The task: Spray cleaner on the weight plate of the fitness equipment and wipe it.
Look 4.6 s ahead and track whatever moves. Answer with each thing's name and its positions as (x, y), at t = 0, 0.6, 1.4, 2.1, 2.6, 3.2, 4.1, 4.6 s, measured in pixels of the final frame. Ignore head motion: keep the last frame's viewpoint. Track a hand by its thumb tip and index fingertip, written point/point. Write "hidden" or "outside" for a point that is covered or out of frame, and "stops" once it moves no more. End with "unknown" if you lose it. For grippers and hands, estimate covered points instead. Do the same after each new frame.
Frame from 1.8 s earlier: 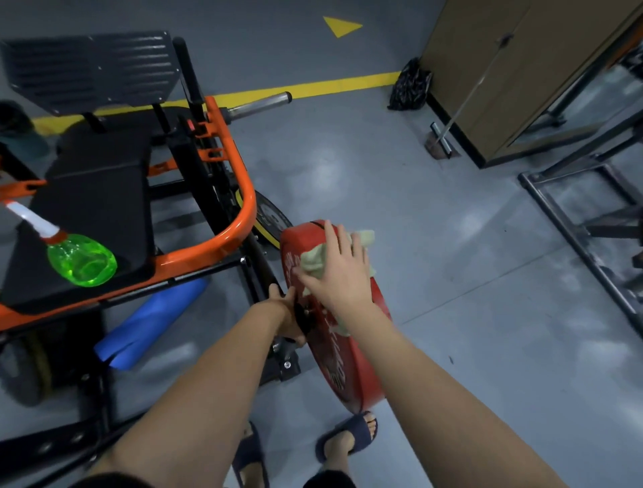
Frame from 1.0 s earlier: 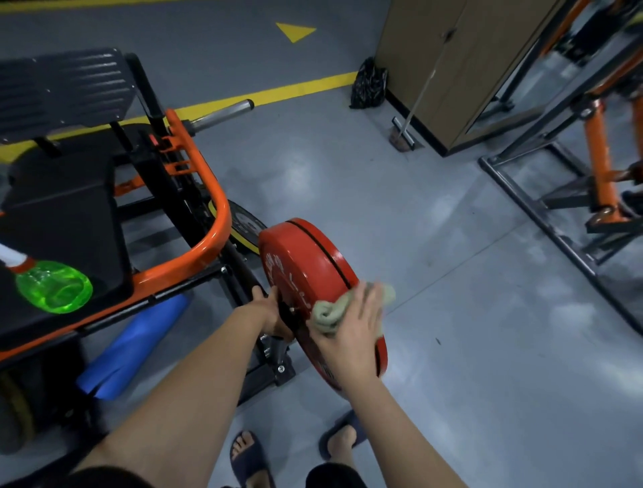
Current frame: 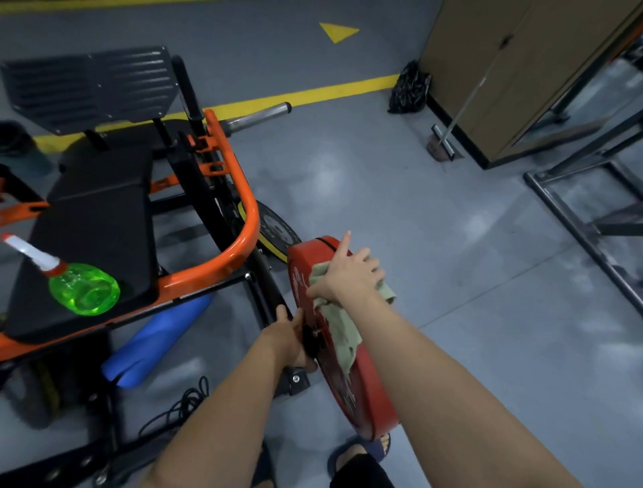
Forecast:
pale green cloth: (343, 310) (358, 342) (355, 348) (371, 386) (365, 369) (368, 383) (321, 286) (369, 344)
red weight plate: (342, 335) (343, 346) (344, 346) (337, 343) (334, 348) (337, 341) (340, 342) (344, 342)
left hand: (320, 364)/(308, 339) (310, 371)/(299, 309) (315, 370)/(302, 314) (315, 359)/(308, 312) (302, 364)/(292, 305) (318, 369)/(310, 318) (311, 370)/(303, 322) (306, 372)/(298, 310)
right hand: (308, 292)/(351, 231) (325, 333)/(394, 283) (323, 361)/(373, 284) (361, 376)/(413, 341) (354, 366)/(404, 328) (338, 363)/(388, 343) (300, 266)/(340, 241) (326, 348)/(396, 313)

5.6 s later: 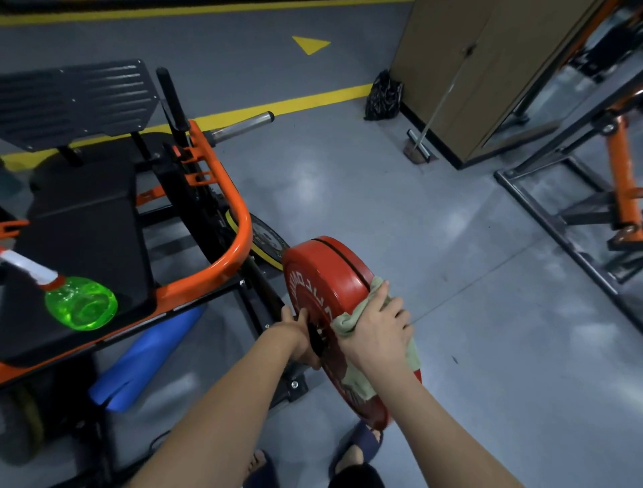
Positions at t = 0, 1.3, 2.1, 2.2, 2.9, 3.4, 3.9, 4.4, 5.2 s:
pale green cloth: (364, 337) (373, 337) (357, 303) (366, 298) (373, 389) (136, 304) (166, 295) (311, 310) outside
green spray bottle: (73, 299) (73, 299) (73, 299) (73, 299) (73, 299) (73, 299) (80, 292) (191, 353) outside
left hand: (324, 368)/(311, 326) (322, 359)/(297, 305) (315, 358)/(298, 310) (319, 353)/(305, 312) (301, 359)/(290, 308) outside (72, 271)/(3, 259) (195, 322)/(196, 312) outside
right hand: (332, 321)/(391, 284) (350, 341)/(392, 298) (337, 307)/(379, 273) (345, 311)/(378, 275) (333, 369)/(370, 397) (110, 302)/(141, 293) (145, 298)/(179, 281) (312, 304)/(325, 296) outside

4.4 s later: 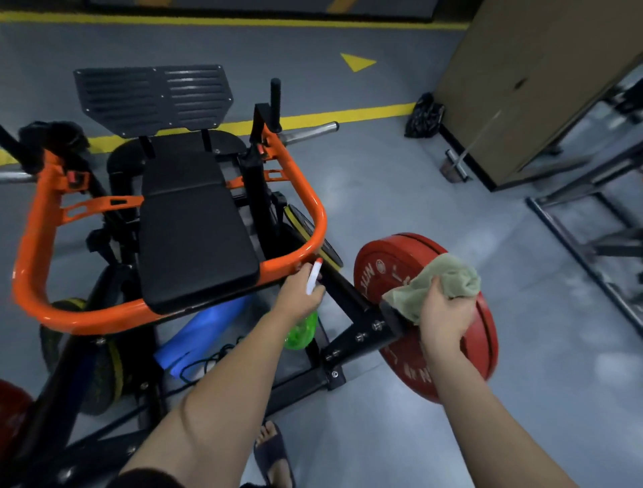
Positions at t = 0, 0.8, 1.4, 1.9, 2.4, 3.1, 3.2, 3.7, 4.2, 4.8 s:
pale green cloth: (434, 284) (576, 458) (491, 376) (337, 283) (305, 272) (348, 272) (369, 271) (411, 289) (422, 293) (399, 266)
green spray bottle: (302, 317) (367, 444) (325, 364) (207, 280) (206, 254) stops
left hand: (322, 288)/(319, 280) (411, 432)/(406, 432) (346, 348)/(342, 345) (217, 255)/(205, 260) (205, 235)/(195, 240) (325, 227)/(311, 214) (378, 225)/(368, 231) (412, 265)/(407, 264) (431, 289)/(415, 279) (422, 291)/(408, 261)
right hand: (438, 278)/(445, 274) (579, 451)/(592, 449) (484, 372)/(498, 368) (337, 273)/(343, 264) (300, 264)/(311, 251) (359, 230)/(345, 245) (393, 219)/(360, 243) (457, 280)/(458, 258) (460, 297)/(459, 272) (456, 292)/(458, 265)

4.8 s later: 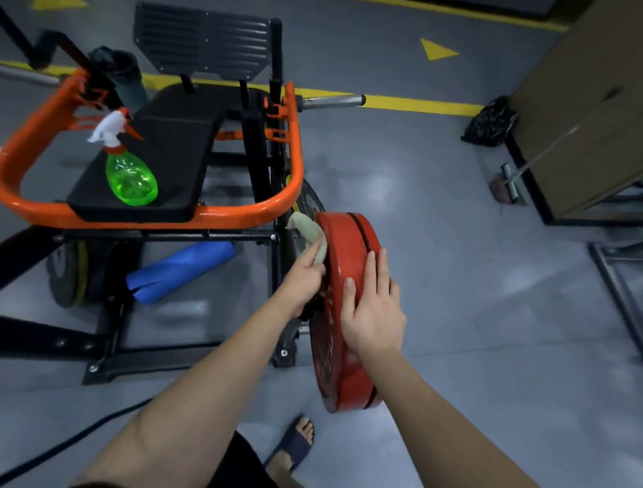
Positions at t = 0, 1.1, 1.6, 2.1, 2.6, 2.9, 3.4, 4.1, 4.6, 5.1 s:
pale green cloth: (308, 235) (305, 216) (297, 229) (301, 231) (320, 231) (327, 214) (318, 266) (310, 219) (311, 219) (319, 251)
left hand: (324, 271)/(325, 235) (318, 229)/(316, 225) (315, 233)/(316, 247) (320, 219)/(321, 231) (334, 242)/(348, 242) (332, 207)/(342, 222) (338, 279)/(334, 263) (328, 228)/(328, 213) (330, 235)/(327, 216) (328, 268)/(337, 250)
right hand: (350, 279)/(372, 253) (344, 233)/(356, 219) (351, 186)/(344, 190) (351, 239)/(360, 222) (359, 234)/(358, 217) (356, 231)/(357, 215) (356, 228)/(356, 213) (346, 212)/(351, 206) (356, 207)/(353, 203) (354, 235)/(360, 220)

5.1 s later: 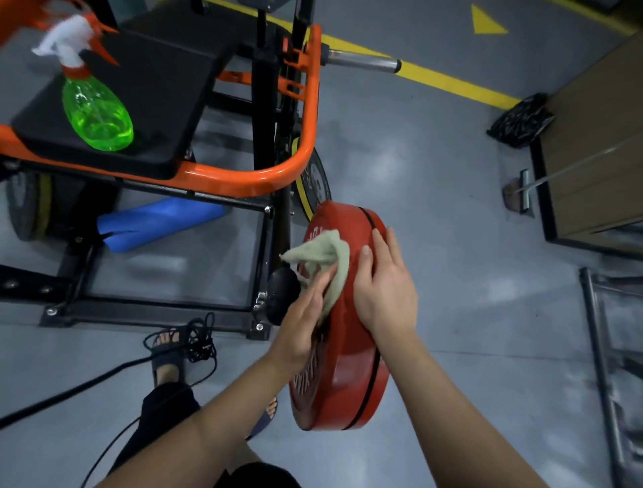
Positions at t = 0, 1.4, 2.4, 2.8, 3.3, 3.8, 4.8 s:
pale green cloth: (321, 262) (312, 246) (325, 211) (330, 231) (328, 222) (319, 226) (317, 279)
left hand: (329, 287)/(343, 263) (308, 226)/(334, 224) (313, 217)/(333, 224) (342, 231)/(359, 227) (289, 206)/(336, 222) (284, 212)/(335, 224) (320, 294)/(343, 279)
right hand: (367, 247)/(375, 227) (382, 207)/(367, 223) (370, 254)/(387, 232) (373, 252)/(388, 231) (372, 246)/(386, 226) (365, 194)/(362, 212) (358, 269)/(359, 242)

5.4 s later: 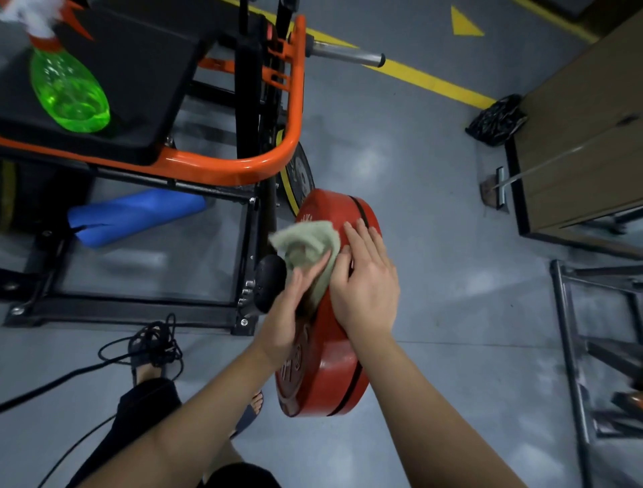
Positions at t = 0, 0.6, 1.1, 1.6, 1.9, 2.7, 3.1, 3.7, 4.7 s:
pale green cloth: (307, 254) (303, 240) (305, 201) (311, 191) (315, 260) (324, 198) (318, 209) (311, 217) (325, 201)
left hand: (305, 269)/(338, 258) (295, 205)/(318, 211) (302, 207)/(297, 186) (320, 213)/(328, 200) (334, 290)/(342, 262) (349, 211)/(334, 182) (328, 209)/(327, 186) (312, 215)/(319, 203) (337, 177)/(334, 174)
right hand: (348, 251)/(350, 224) (344, 227)/(344, 207) (351, 141)/(353, 150) (355, 232)/(370, 215) (358, 233)/(372, 215) (357, 220)/(367, 204) (353, 200)/(350, 201) (350, 203)/(354, 196) (349, 232)/(363, 211)

